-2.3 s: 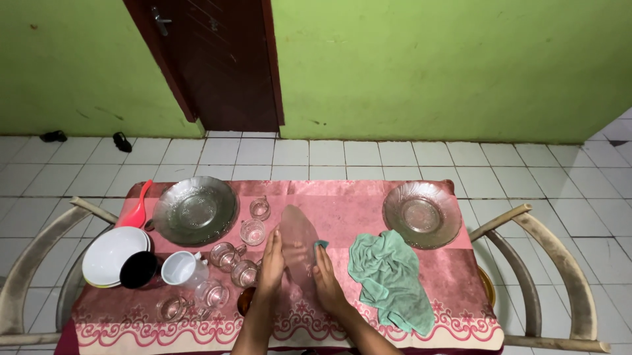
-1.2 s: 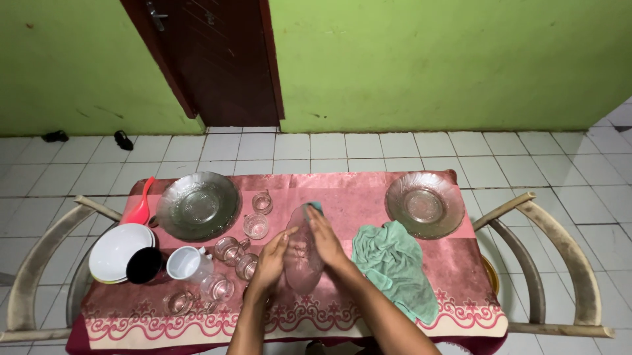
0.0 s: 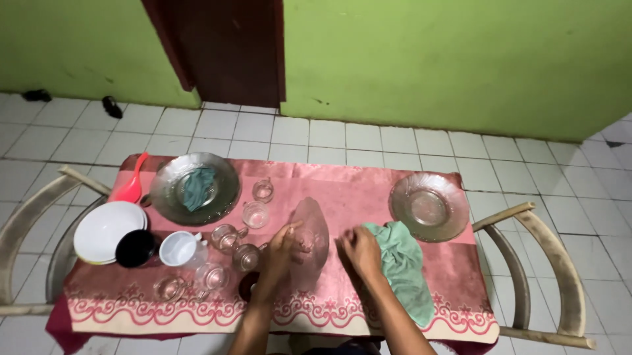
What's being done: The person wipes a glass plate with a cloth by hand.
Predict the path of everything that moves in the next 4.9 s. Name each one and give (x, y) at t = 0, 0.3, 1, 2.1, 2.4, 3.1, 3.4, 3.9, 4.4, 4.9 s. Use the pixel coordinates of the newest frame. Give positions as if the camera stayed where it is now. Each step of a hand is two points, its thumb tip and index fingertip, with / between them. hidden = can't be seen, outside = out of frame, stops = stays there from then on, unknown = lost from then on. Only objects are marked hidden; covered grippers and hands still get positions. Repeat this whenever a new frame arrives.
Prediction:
light green towel: (400, 266) (397, 263) (365, 263) (368, 255) (365, 263) (368, 253) (364, 254) (368, 247) (363, 256) (361, 261)
right hand: (340, 239)/(350, 237) (354, 254)/(356, 253) (325, 254)/(324, 234) (314, 238)/(320, 213) (316, 247)/(319, 224) (315, 225)/(313, 204) (314, 235)/(318, 211) (308, 226)/(305, 202) (317, 241)/(317, 218) (317, 254)/(321, 231)

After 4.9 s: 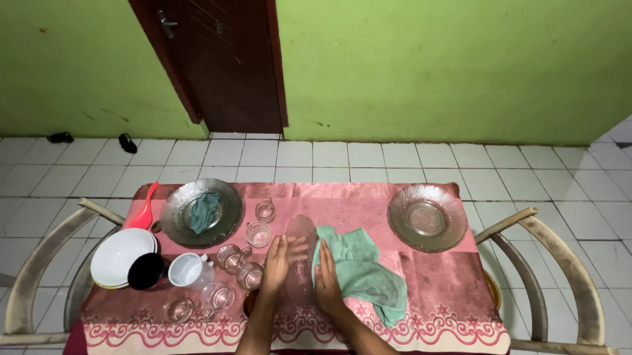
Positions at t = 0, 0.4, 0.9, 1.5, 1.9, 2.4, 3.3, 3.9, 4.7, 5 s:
right hand: (317, 267)/(321, 245) (309, 247)/(306, 223) (302, 256)/(299, 232) (312, 259)/(311, 239) (308, 246)/(309, 222) (304, 252)/(302, 231) (310, 240)/(310, 221) (303, 240)/(300, 217) (313, 247)/(318, 224) (313, 259)/(318, 237)

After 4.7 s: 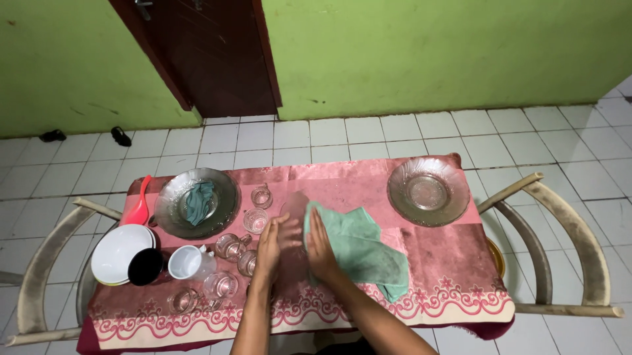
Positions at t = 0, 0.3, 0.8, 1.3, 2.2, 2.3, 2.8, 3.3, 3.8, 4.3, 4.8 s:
clear glass plate: (293, 239) (299, 239) (294, 249) (305, 236) (303, 241) (304, 244) (314, 245) (315, 228) (325, 228) (315, 230) (314, 225)
light green towel: (357, 249) (355, 254) (359, 256) (359, 245) (361, 257) (361, 259) (371, 260) (364, 257) (371, 242) (361, 243) (357, 251)
left hand: (274, 223)/(287, 217) (285, 227)/(293, 214) (268, 228)/(280, 221) (292, 227)/(302, 216) (290, 222)/(291, 211) (292, 222)/(291, 209) (320, 226)/(330, 208) (317, 217)/(313, 206) (301, 223)/(305, 215) (308, 222)/(302, 211) (307, 215)/(305, 200)
right hand: (309, 234)/(313, 211) (309, 247)/(313, 224) (316, 245)/(318, 225) (308, 213)/(303, 197) (315, 257)/(308, 241) (317, 265)/(311, 245) (346, 246)/(331, 235) (354, 237)/(342, 230) (407, 211)/(402, 203) (371, 209)/(371, 200) (325, 261)/(314, 249)

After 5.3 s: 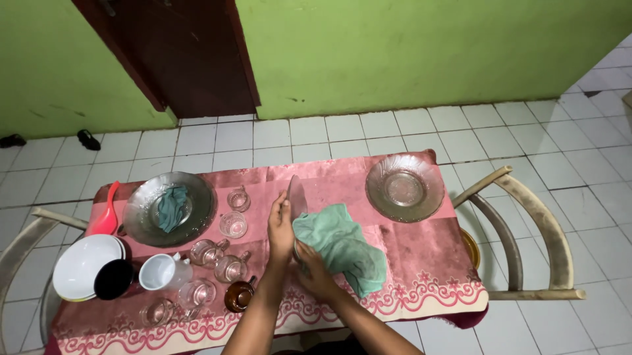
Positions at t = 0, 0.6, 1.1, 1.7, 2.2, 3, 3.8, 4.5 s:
left hand: (286, 202)/(286, 192) (279, 210)/(273, 191) (270, 211)/(269, 196) (291, 213)/(277, 191) (285, 210)/(273, 190) (278, 211)/(270, 192) (293, 220)/(270, 197) (278, 212)/(273, 196)

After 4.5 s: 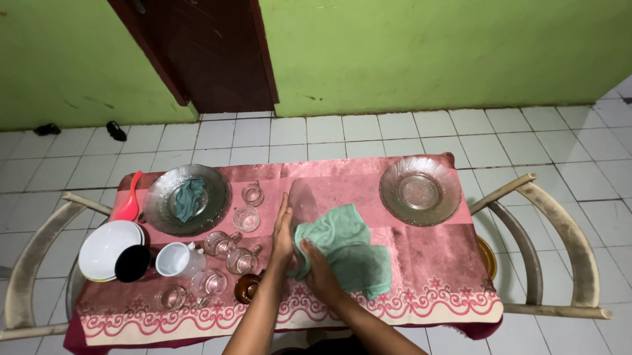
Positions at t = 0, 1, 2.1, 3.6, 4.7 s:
clear glass plate: (301, 221) (301, 221) (302, 220) (367, 200) (425, 190)
light green towel: (343, 250) (342, 252) (344, 250) (382, 246) (382, 246)
left hand: (288, 209)/(284, 193) (291, 207)/(288, 190) (299, 227)/(286, 194) (341, 196)/(341, 180) (394, 196)/(387, 186)
right hand: (305, 266)/(302, 244) (305, 273)/(300, 246) (313, 260)/(306, 243) (412, 208)/(404, 199) (467, 188)/(465, 180)

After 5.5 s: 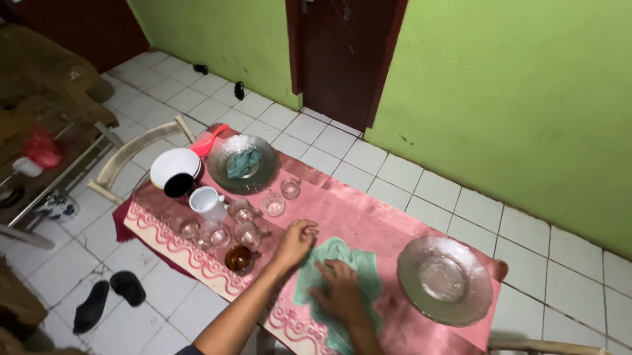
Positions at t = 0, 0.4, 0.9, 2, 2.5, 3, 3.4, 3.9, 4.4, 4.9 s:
clear glass plate: (243, 163) (243, 163) (245, 162) (271, 146) (323, 220) (312, 250) (321, 251) (325, 251) stops
light green towel: (339, 286) (359, 278) (381, 309) stops
small dark teal cloth: (243, 163) (243, 163) (243, 163) (265, 142) (311, 217) (331, 249) (326, 248) (327, 255) (317, 264) (315, 264)
left hand: (311, 232)/(315, 226) (218, 173)/(218, 168) (214, 154)/(211, 147) (233, 124)/(234, 123) (291, 189)/(291, 185) (293, 221)/(294, 214) (311, 235)/(315, 222) (318, 239)/(322, 217) (318, 230)/(323, 210) (318, 228)/(323, 207)
right hand: (313, 290)/(321, 264) (321, 272)/(323, 254) (298, 209)/(305, 204) (310, 202)/(318, 197) (299, 210)/(309, 211) (359, 243)/(348, 239) (345, 245)/(340, 227) (338, 247)/(337, 240) (320, 263)/(317, 253) (320, 262)/(323, 251)

